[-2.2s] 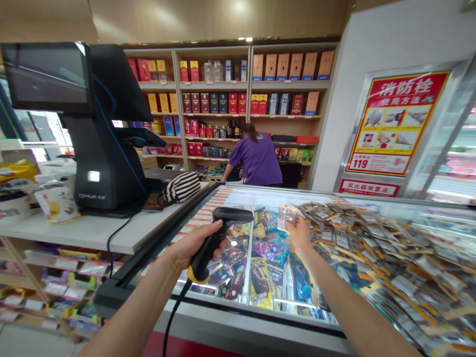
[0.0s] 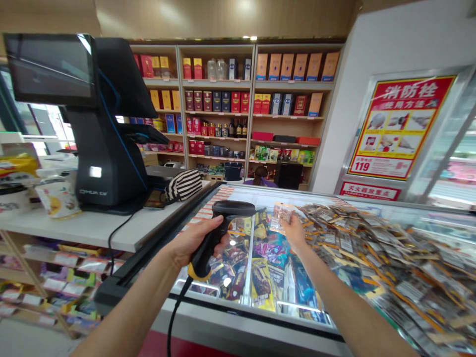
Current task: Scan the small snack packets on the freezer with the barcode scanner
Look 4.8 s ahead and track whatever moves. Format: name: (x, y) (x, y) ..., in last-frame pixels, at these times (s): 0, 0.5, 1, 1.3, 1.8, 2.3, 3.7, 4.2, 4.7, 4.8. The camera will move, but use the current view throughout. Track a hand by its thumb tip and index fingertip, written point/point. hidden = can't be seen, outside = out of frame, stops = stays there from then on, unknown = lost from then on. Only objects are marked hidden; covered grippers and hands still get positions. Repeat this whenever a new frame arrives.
black and yellow barcode scanner: (217, 231) (259, 224) (317, 224) (310, 236) (313, 242) (351, 229) (333, 238) (337, 240) (358, 234) (363, 234)
small orange-edged snack packet: (283, 214) (275, 221) (268, 228) (258, 217) (253, 215) (215, 216) (211, 211) stops
small orange-edged snack packet: hidden hidden hidden hidden hidden hidden (272, 209) (265, 212) (228, 210) hidden
left hand: (222, 219)/(230, 229) (261, 214)/(270, 222) (272, 233)/(261, 224) (260, 222)/(258, 222) (255, 220)/(253, 221) (235, 216)/(231, 212) (270, 213)/(268, 212) (260, 214)/(258, 213) (232, 213)/(227, 207) (232, 213)/(226, 206)
right hand: (281, 220)/(281, 218) (275, 218)/(270, 219) (318, 214)/(308, 219) (308, 222)/(298, 227) (308, 224)/(299, 229) (346, 214)/(337, 216) (331, 221)/(320, 226) (334, 223)/(324, 227) (354, 219)/(344, 222) (359, 219)/(348, 221)

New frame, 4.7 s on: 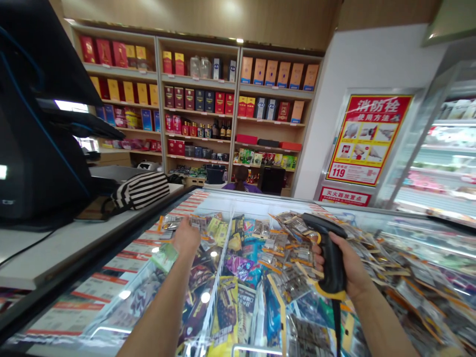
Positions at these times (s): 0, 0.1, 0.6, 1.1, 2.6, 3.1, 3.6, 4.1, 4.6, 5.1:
black and yellow barcode scanner: (331, 254) (337, 254) (340, 254) (330, 255) (299, 269) (335, 258) (335, 257) (303, 268) (305, 271) (307, 258)
small orange-edged snack packet: hidden hidden (253, 229) (258, 229) hidden (198, 222) (203, 238) hidden hidden hidden
small orange-edged snack packet: hidden hidden hidden hidden hidden hidden (274, 239) (238, 222) (236, 223) (200, 223)
left hand: (195, 226)/(190, 219) (194, 226)/(189, 217) (254, 231)/(250, 226) (256, 227)/(252, 224) unknown
right hand: (327, 236)/(317, 239) (333, 236)/(322, 237) (335, 235)/(328, 241) (327, 235)/(319, 242) (294, 247)/(285, 256) (328, 238)/(324, 248) (329, 237)/(324, 245) (300, 244)/(291, 255) (301, 245)/(291, 255) (304, 238)/(298, 247)

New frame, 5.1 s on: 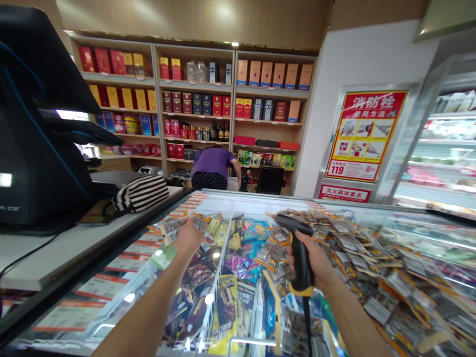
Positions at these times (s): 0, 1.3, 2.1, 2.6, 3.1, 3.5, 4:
black and yellow barcode scanner: (300, 252) (284, 264) (303, 255) (318, 251) (309, 253) (301, 257) (287, 263)
small orange-edged snack packet: hidden (231, 225) (202, 228) (201, 235) (201, 235) (201, 235) hidden
small orange-edged snack packet: hidden hidden hidden hidden (255, 237) (243, 232) (228, 231)
small orange-edged snack packet: hidden hidden hidden (293, 287) (268, 259) stops
left hand: (201, 230)/(194, 221) (226, 225)/(226, 224) (204, 231)/(198, 220) (302, 309)/(293, 269) (255, 238)/(250, 231) (238, 240)/(235, 236) (218, 237)/(216, 236)
right hand: (296, 233)/(291, 242) (281, 242)/(273, 257) (299, 234)/(290, 240) (315, 232)/(304, 237) (305, 234)/(297, 242) (295, 237)/(287, 246) (281, 240)/(273, 249)

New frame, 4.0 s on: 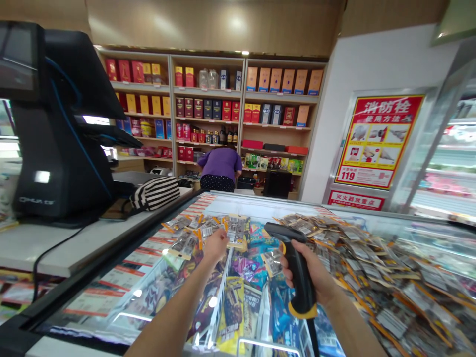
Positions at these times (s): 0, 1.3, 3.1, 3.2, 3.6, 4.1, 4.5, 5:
black and yellow barcode scanner: (297, 266) (319, 255) (307, 262) (314, 259) (336, 255) (333, 255) (326, 255) (327, 254)
small orange-edged snack packet: (237, 232) (216, 232) hidden hidden hidden hidden hidden hidden
small orange-edged snack packet: (274, 263) (274, 263) hidden hidden (215, 223) hidden hidden hidden
left hand: (228, 238)/(225, 236) (242, 243)/(239, 236) unknown
right hand: (292, 243)/(283, 251) (315, 237)/(307, 244) (301, 241)/(295, 252) (310, 239)/(303, 249) (333, 236)/(326, 243) (331, 236)/(324, 242) (326, 236)/(318, 243) (327, 235)/(319, 241)

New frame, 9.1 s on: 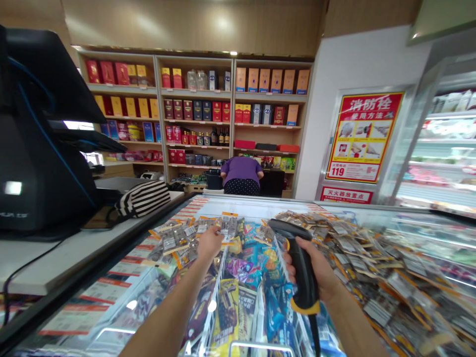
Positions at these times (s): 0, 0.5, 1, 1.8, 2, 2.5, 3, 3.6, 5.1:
black and yellow barcode scanner: (300, 262) (312, 256) (314, 255) (307, 256) (298, 262) (298, 264) (295, 268) stops
small orange-edged snack packet: (229, 226) (213, 228) (201, 220) hidden hidden hidden hidden hidden hidden
small orange-edged snack packet: hidden hidden hidden (247, 225) (238, 227) stops
left hand: (222, 234)/(219, 232) (228, 246)/(232, 235) (216, 235)/(220, 232) (247, 234)/(245, 232) (238, 235)/(237, 234) stops
right hand: (296, 240)/(287, 250) (307, 237)/(301, 247) (309, 236)/(303, 246) (305, 236)/(297, 244) (294, 241)/(284, 249) (294, 242)/(285, 249) (289, 244)/(280, 255) (290, 245)/(279, 252) (290, 244)/(281, 251)

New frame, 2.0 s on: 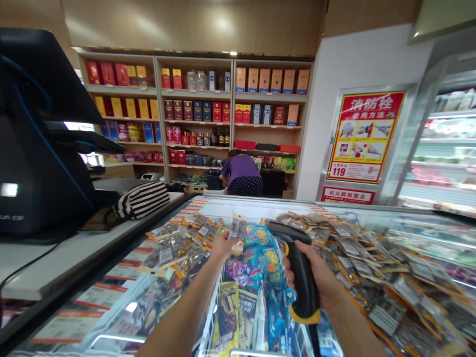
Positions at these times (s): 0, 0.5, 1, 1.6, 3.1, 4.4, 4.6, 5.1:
black and yellow barcode scanner: (299, 267) (299, 268) (296, 273) (296, 272) (293, 272) (284, 268) stops
small orange-edged snack packet: (238, 229) (237, 230) (238, 229) (238, 229) (237, 230) (231, 229) (224, 226) (232, 231)
left hand: (238, 237)/(237, 236) (235, 237)/(234, 236) (235, 238)/(234, 237) (236, 238)/(235, 238) (234, 237)/(234, 238) (227, 235)/(226, 235) (223, 235)/(221, 232) (226, 238)/(225, 238)
right hand: (295, 244)/(285, 253) (295, 245)/(285, 253) (290, 248)/(280, 259) (290, 248)/(280, 256) (291, 248)/(282, 255) (281, 246)/(274, 255) stops

